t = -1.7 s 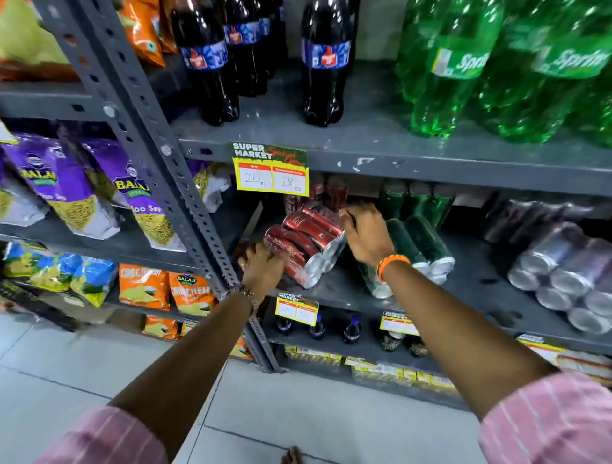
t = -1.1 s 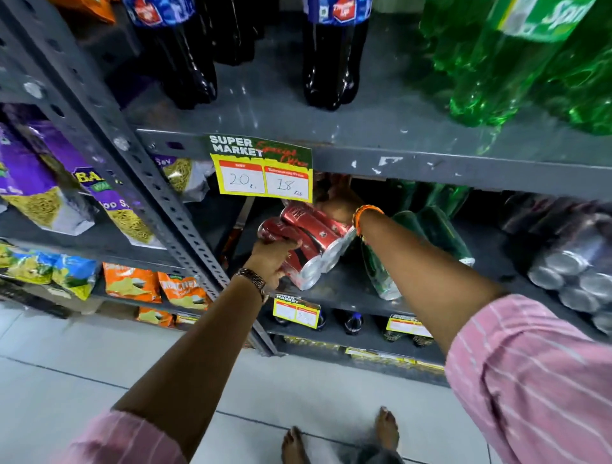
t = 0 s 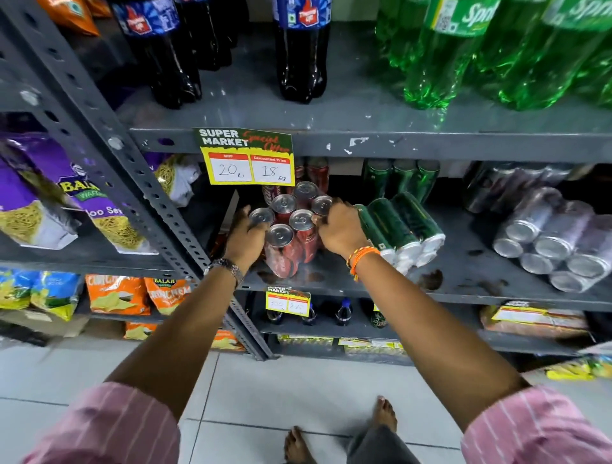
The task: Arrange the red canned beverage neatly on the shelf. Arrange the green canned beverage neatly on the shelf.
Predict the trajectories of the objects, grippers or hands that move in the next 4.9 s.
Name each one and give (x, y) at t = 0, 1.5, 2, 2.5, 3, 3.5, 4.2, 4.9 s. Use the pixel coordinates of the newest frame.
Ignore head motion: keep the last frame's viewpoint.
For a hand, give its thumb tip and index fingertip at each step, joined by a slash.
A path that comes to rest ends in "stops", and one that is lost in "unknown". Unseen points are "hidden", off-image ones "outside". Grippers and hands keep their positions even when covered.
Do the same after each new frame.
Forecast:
six-pack of red cola cans: (291, 230) (290, 236) (284, 241) stops
six-pack of green soda cans: (400, 232) (400, 232) (400, 232) (389, 238) (385, 238) (406, 219) (407, 238) (412, 238)
left hand: (265, 221)/(254, 207) (248, 203)/(256, 211) (250, 233)/(242, 223) (378, 239)/(371, 223) (383, 226)/(368, 230) (407, 230)/(389, 215) (409, 266)/(375, 238) (409, 200)/(391, 219)
right hand: (319, 219)/(326, 213) (320, 224)/(317, 214) (313, 219)/(308, 209) (409, 197)/(415, 195) (399, 211)/(408, 210) (442, 203)/(459, 200) (445, 256)/(458, 240) (464, 234)/(469, 213)

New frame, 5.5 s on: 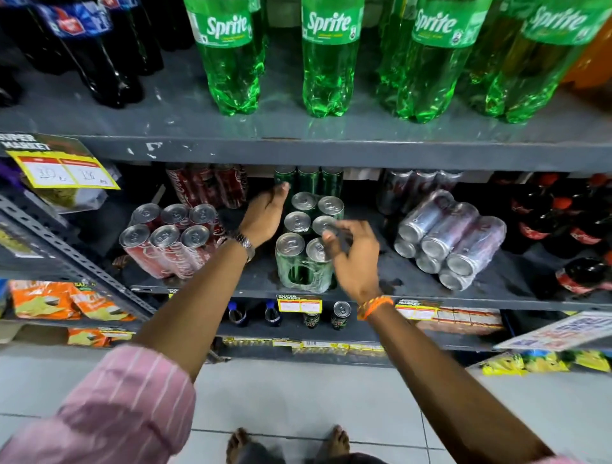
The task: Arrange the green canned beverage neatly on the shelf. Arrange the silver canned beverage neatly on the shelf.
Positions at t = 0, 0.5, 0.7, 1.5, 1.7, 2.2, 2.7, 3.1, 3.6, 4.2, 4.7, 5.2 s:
six-pack of silver diet cola cans: (449, 239) (449, 239) (449, 239) (449, 239) (449, 239) (448, 235) (441, 241) (436, 244) (428, 234) (435, 245) (433, 246) (439, 245)
left hand: (290, 182)/(296, 201) (299, 174)/(310, 196) (267, 184)/(282, 202) (256, 214)/(264, 238) (261, 219)/(267, 227) (351, 197)/(342, 188) (445, 210)/(418, 195) (441, 226)/(417, 223) (419, 254)/(396, 220) (424, 223)/(402, 196) (416, 222)/(412, 224) (470, 182)/(452, 186)
right hand: (328, 235)/(333, 227) (317, 252)/(333, 231) (336, 238)/(349, 217) (342, 225)/(341, 208) (349, 229)/(350, 213) (444, 227)/(445, 225) (484, 224)/(493, 251) (473, 227)/(488, 241) (463, 244)/(482, 222) (471, 258)/(497, 243) (480, 236)/(480, 224) (450, 250)/(467, 244)

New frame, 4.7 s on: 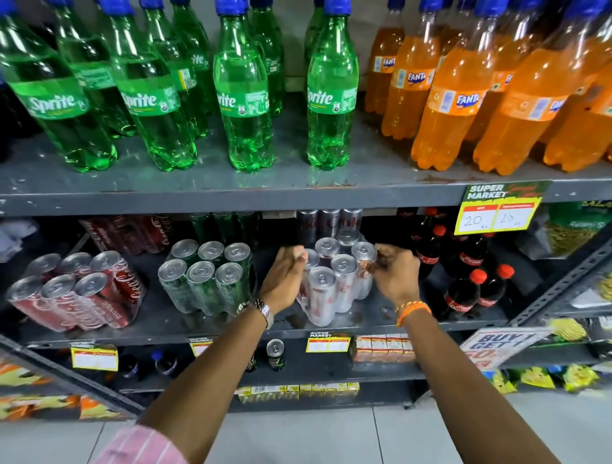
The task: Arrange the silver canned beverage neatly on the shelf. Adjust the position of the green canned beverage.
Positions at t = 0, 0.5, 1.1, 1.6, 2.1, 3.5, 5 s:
left hand: (304, 257)/(308, 258) (345, 218)/(342, 222) (319, 217)/(321, 234) (312, 291)/(300, 269) (325, 302)/(306, 282) (224, 308)/(215, 292) (183, 319)/(165, 296)
right hand: (368, 265)/(369, 254) (330, 281)/(350, 273) (372, 286)/(372, 271) (385, 267)/(388, 262) (354, 301)/(367, 284) (331, 308)/(346, 300) (220, 311)/(242, 285)

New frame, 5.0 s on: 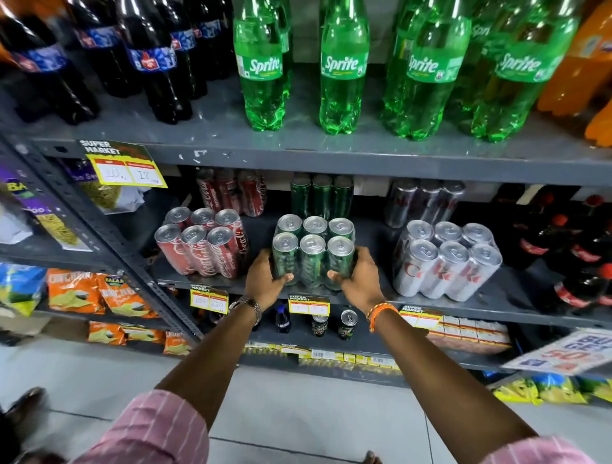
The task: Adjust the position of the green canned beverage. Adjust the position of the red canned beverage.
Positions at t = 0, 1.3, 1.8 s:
six-pack of green soda cans: (314, 251) (300, 250) (300, 250)
left hand: (293, 277)/(276, 255) (170, 261)/(170, 255) (170, 269)/(168, 252)
right hand: (329, 274)/(349, 253) (217, 263)/(227, 252) (216, 267)/(234, 253)

